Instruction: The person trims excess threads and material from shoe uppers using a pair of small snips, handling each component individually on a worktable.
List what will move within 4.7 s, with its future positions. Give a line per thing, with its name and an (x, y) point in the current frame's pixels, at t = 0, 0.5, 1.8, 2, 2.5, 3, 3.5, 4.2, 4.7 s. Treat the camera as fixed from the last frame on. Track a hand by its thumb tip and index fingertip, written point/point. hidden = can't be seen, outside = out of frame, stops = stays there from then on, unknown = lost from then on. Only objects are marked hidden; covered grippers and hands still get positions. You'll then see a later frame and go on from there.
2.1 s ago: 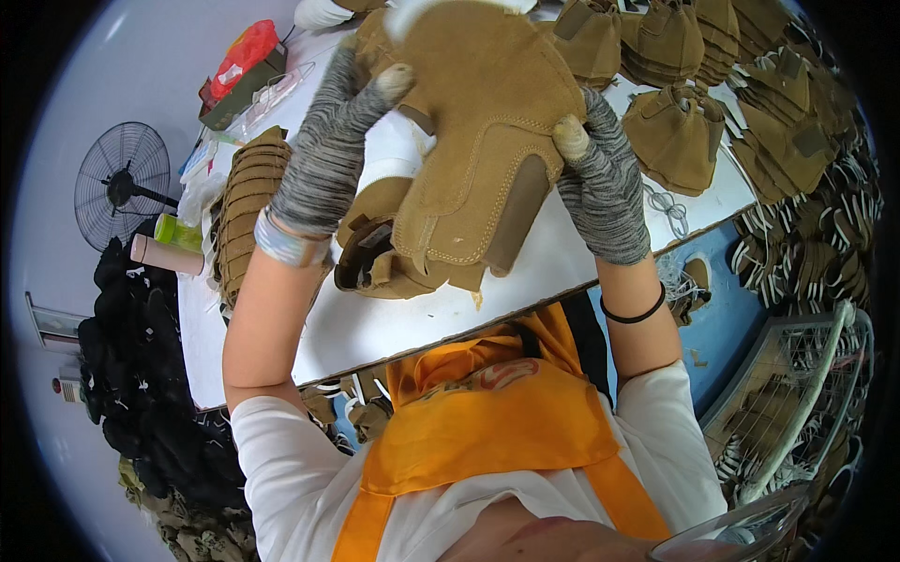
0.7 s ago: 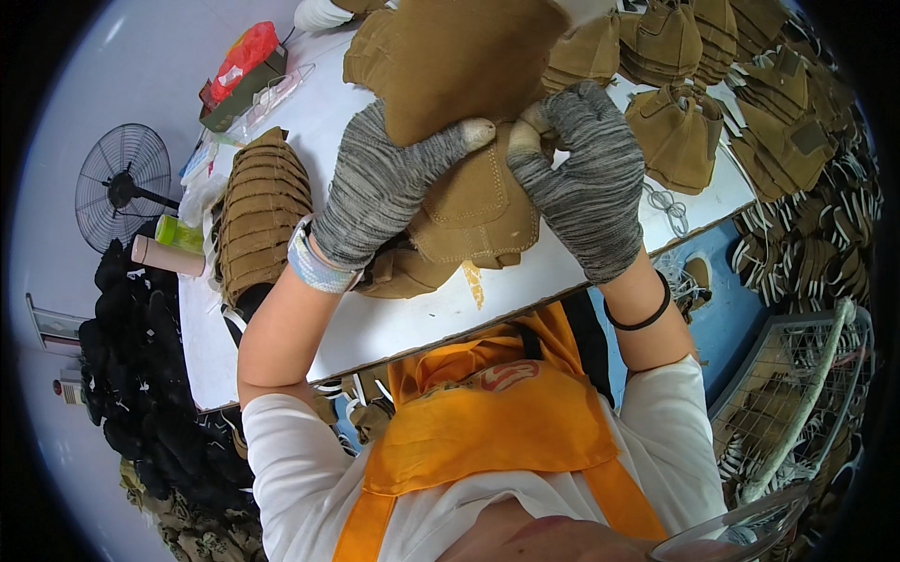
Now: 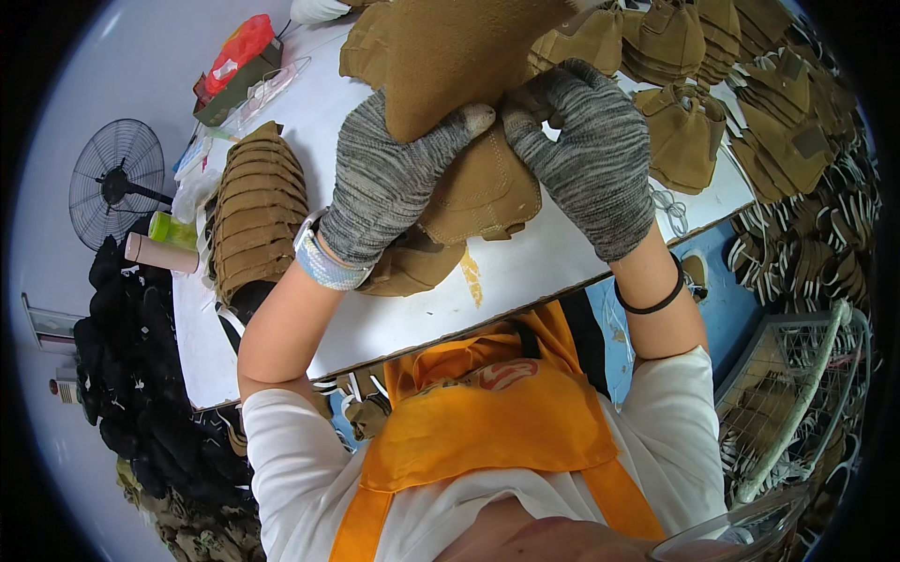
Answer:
brown suede shoe upper with white trim: (471, 112) (466, 111) (432, 96) (421, 87) (437, 96) (430, 86) (439, 89) (434, 81) (451, 91)
left hand: (494, 124)/(459, 101) (476, 108)/(440, 88) (437, 83)/(409, 64) (421, 72)/(397, 59) (455, 81)/(417, 60) (428, 82)/(398, 58) (449, 93)/(409, 66) (430, 68)/(404, 46) (444, 76)/(437, 76)
right hand: (512, 114)/(521, 98) (552, 91)/(568, 80) (539, 148)/(555, 137) (555, 145)/(572, 136) (512, 168)/(523, 148) (541, 182)/(562, 155) (526, 170)/(529, 152) (552, 167)/(539, 134) (505, 177)/(507, 160)

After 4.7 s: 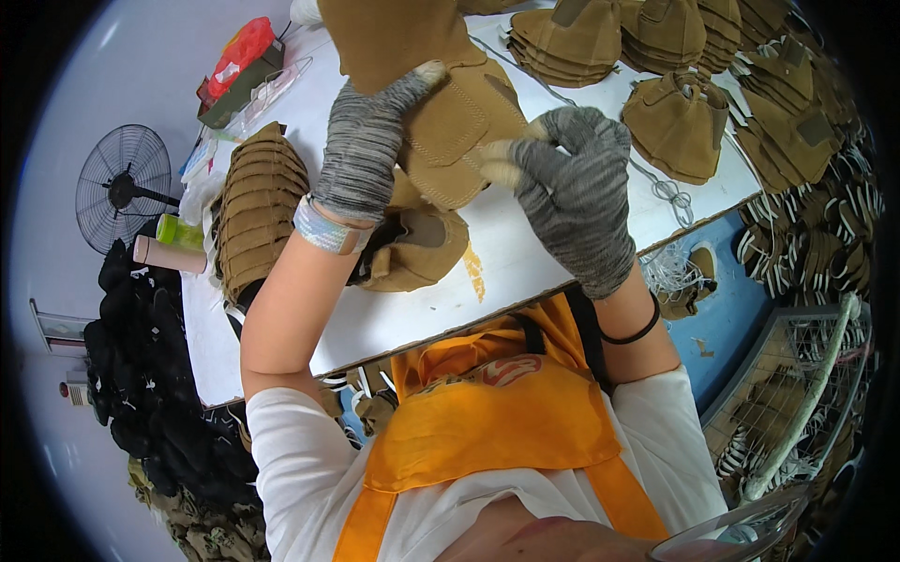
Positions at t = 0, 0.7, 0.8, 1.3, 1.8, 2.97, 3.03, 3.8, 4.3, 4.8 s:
brown suede shoe upper with white trim: (443, 84) (439, 79) (430, 76) (423, 90) (410, 86) (409, 138) (423, 135) (504, 214) (469, 206) (471, 210)
pink thread snips: (592, 175) (592, 175) (592, 175) (592, 175) (592, 175) hidden hidden hidden (585, 174) (565, 134)
left hand: (436, 70)/(431, 70) (417, 58)/(419, 58) (408, 56)/(412, 52) (401, 58)/(429, 64) (354, 49)/(393, 49) (340, 98)/(380, 68) (368, 93)/(395, 68) (555, 204)/(535, 132) (506, 175)/(484, 160) (503, 180)/(491, 161)
right hand: (500, 168)/(502, 151) (564, 123)/(550, 133) (549, 147)/(535, 165) (501, 189)/(475, 187) (506, 205)/(488, 194) (513, 149)/(503, 108) (530, 149)/(519, 102) (558, 160)/(551, 130) (582, 175)/(591, 163) (563, 144)/(560, 136)

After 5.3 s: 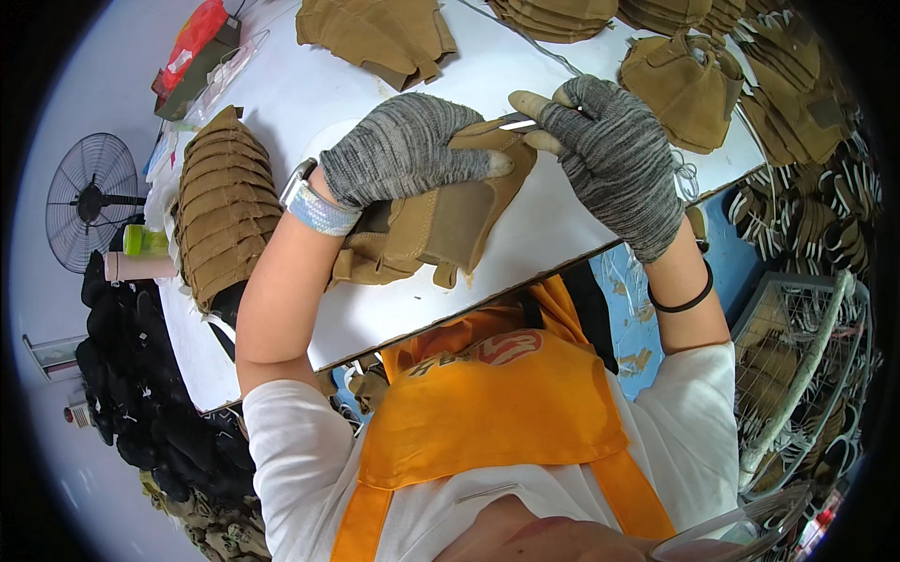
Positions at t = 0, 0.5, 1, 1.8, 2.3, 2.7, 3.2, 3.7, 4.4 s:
pink thread snips: (523, 124) (522, 122) (520, 129) (502, 129) (501, 130) (504, 131) (488, 127) (493, 128) (475, 130)
left hand: (496, 169)/(481, 136) (496, 169)/(478, 137) (504, 174)/(471, 152) (497, 181)/(483, 145) (498, 183)/(483, 140) (500, 181)/(482, 140) (496, 179)/(475, 145) (496, 179)/(475, 146) (495, 176)/(481, 142)
right hand: (541, 136)/(520, 102) (553, 133)/(525, 107) (546, 143)/(518, 116) (540, 132)/(491, 108) (540, 125)/(491, 109) (541, 125)/(489, 111) (538, 119)/(479, 108) (531, 123)/(486, 112) (525, 128)/(473, 110)

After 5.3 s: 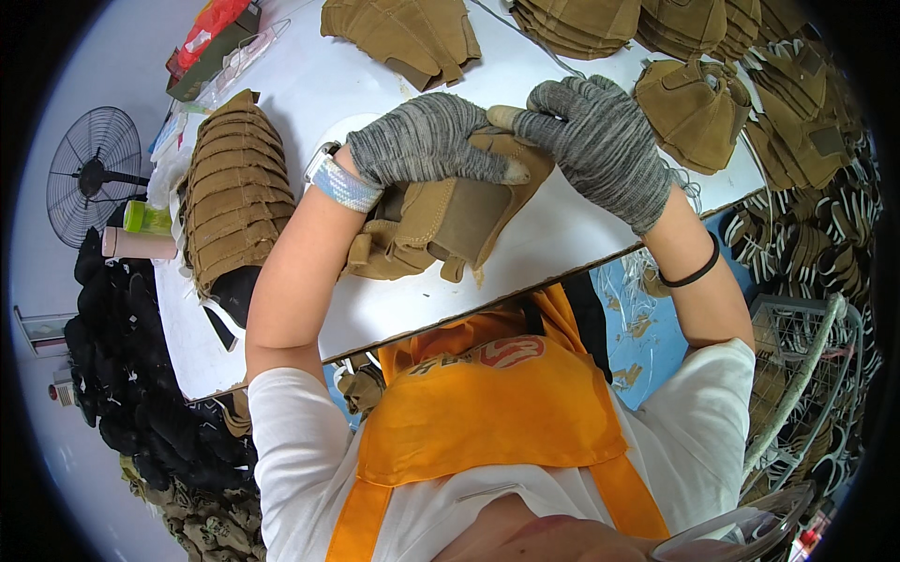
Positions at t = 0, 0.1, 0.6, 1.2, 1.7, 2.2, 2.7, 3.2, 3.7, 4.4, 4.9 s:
brown suede shoe upper with white trim: (467, 195) (469, 196) (468, 196) (472, 199) (533, 150) (577, 90) (446, 79) (374, 125) (341, 220) (374, 198) (369, 204)
pink thread snips: (499, 131) (505, 129) (502, 132) (591, 133) (598, 136) (605, 139) (612, 143) stops
left hand: (519, 181)/(499, 153) (520, 180)/(500, 153) (519, 180)/(491, 151) (516, 190)/(506, 145) (515, 167)/(525, 128) (476, 267)/(478, 205) (394, 169)/(354, 79) (276, 184)/(289, 138) (303, 246)/(310, 228) (345, 212)/(348, 200) (420, 243)/(348, 166)
right hand: (552, 132)/(501, 113) (550, 131)/(503, 108) (546, 128)/(507, 108) (595, 140)/(593, 117) (598, 133)/(578, 115) (682, 134)/(645, 97) (473, 178)/(466, 122) (436, 150)/(419, 131) (415, 183)/(410, 188) (365, 189)/(375, 128) (383, 185)/(382, 158)

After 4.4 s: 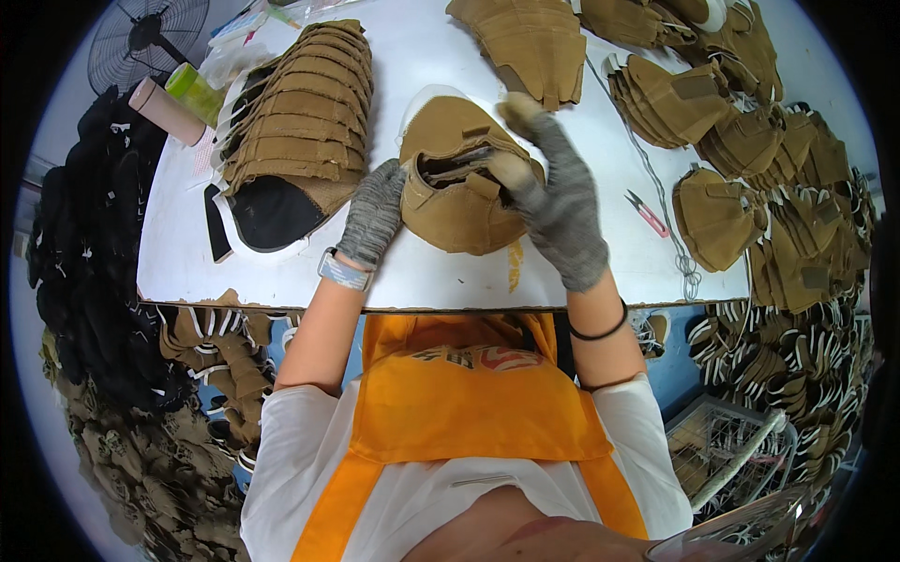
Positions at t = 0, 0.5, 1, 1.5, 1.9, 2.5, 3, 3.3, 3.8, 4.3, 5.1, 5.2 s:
brown suede shoe upper with white trim: (461, 176) (468, 177) (477, 171) (473, 173) (481, 183) stops
brown suede shoe upper with white trim: (523, 42) (523, 42) (523, 42) (521, 31) (524, 59) (656, 141) (689, 233) (658, 201) (682, 231) (641, 164) (663, 187) (658, 192)
left hand: (410, 176)/(413, 166) (500, 231)/(464, 137) (477, 234)/(435, 153) (476, 233)/(433, 158) (430, 172)/(422, 123) (615, 94)/(610, 60) (651, 176)/(652, 175) (609, 150)/(633, 150) (603, 166)/(627, 172) (614, 195)/(607, 147) (575, 152)/(616, 159) (576, 146)/(618, 151)
right hand: (502, 164)/(511, 120) (488, 169)/(486, 146) (573, 106)/(589, 74) (569, 90)/(576, 71) (588, 75)/(574, 50) (694, 177)/(693, 151) (722, 247)/(729, 221) (766, 291)/(755, 232) (746, 247)/(719, 231) (736, 270)/(697, 268) (628, 292)/(619, 259) (644, 277)/(631, 243)

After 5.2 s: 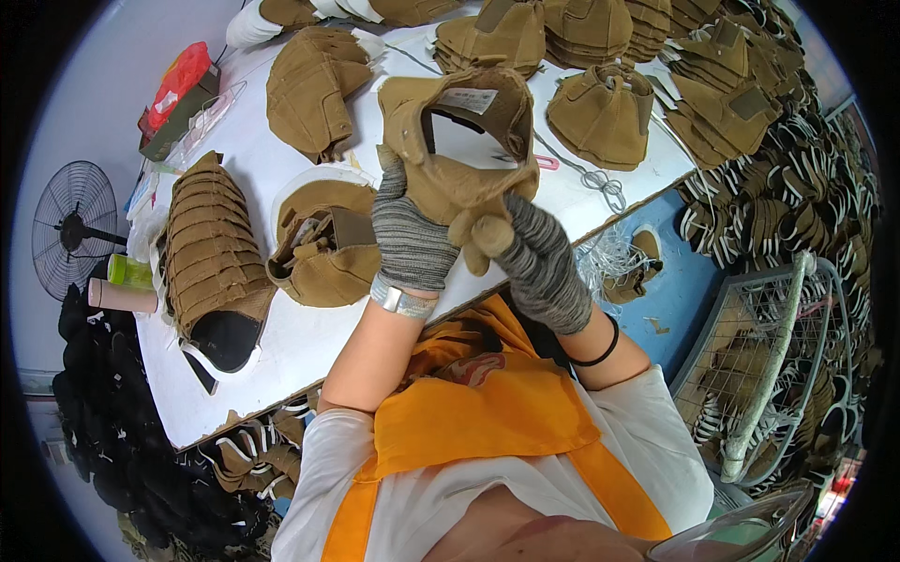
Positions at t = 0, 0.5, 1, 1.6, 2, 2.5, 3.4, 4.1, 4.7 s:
brown suede shoe upper with white trim: (460, 148) (456, 153) (489, 162) (465, 216) (492, 206) (611, 142) (434, 142) (447, 147) (446, 152)
left hand: (385, 157)/(426, 132) (380, 167)/(426, 136) (411, 174)/(454, 145) (508, 213)/(516, 174) (513, 220)/(512, 184) (544, 253)/(546, 221) (450, 191)/(461, 177) (416, 161)/(448, 152) (401, 163)/(446, 145)
right hand: (480, 240)/(463, 213) (558, 239)/(526, 233) (568, 188)/(562, 169) (544, 202)/(551, 179) (600, 203)/(609, 182) (697, 211)/(707, 180) (479, 199)/(489, 180) (563, 213)/(571, 181) (578, 198)/(597, 163)

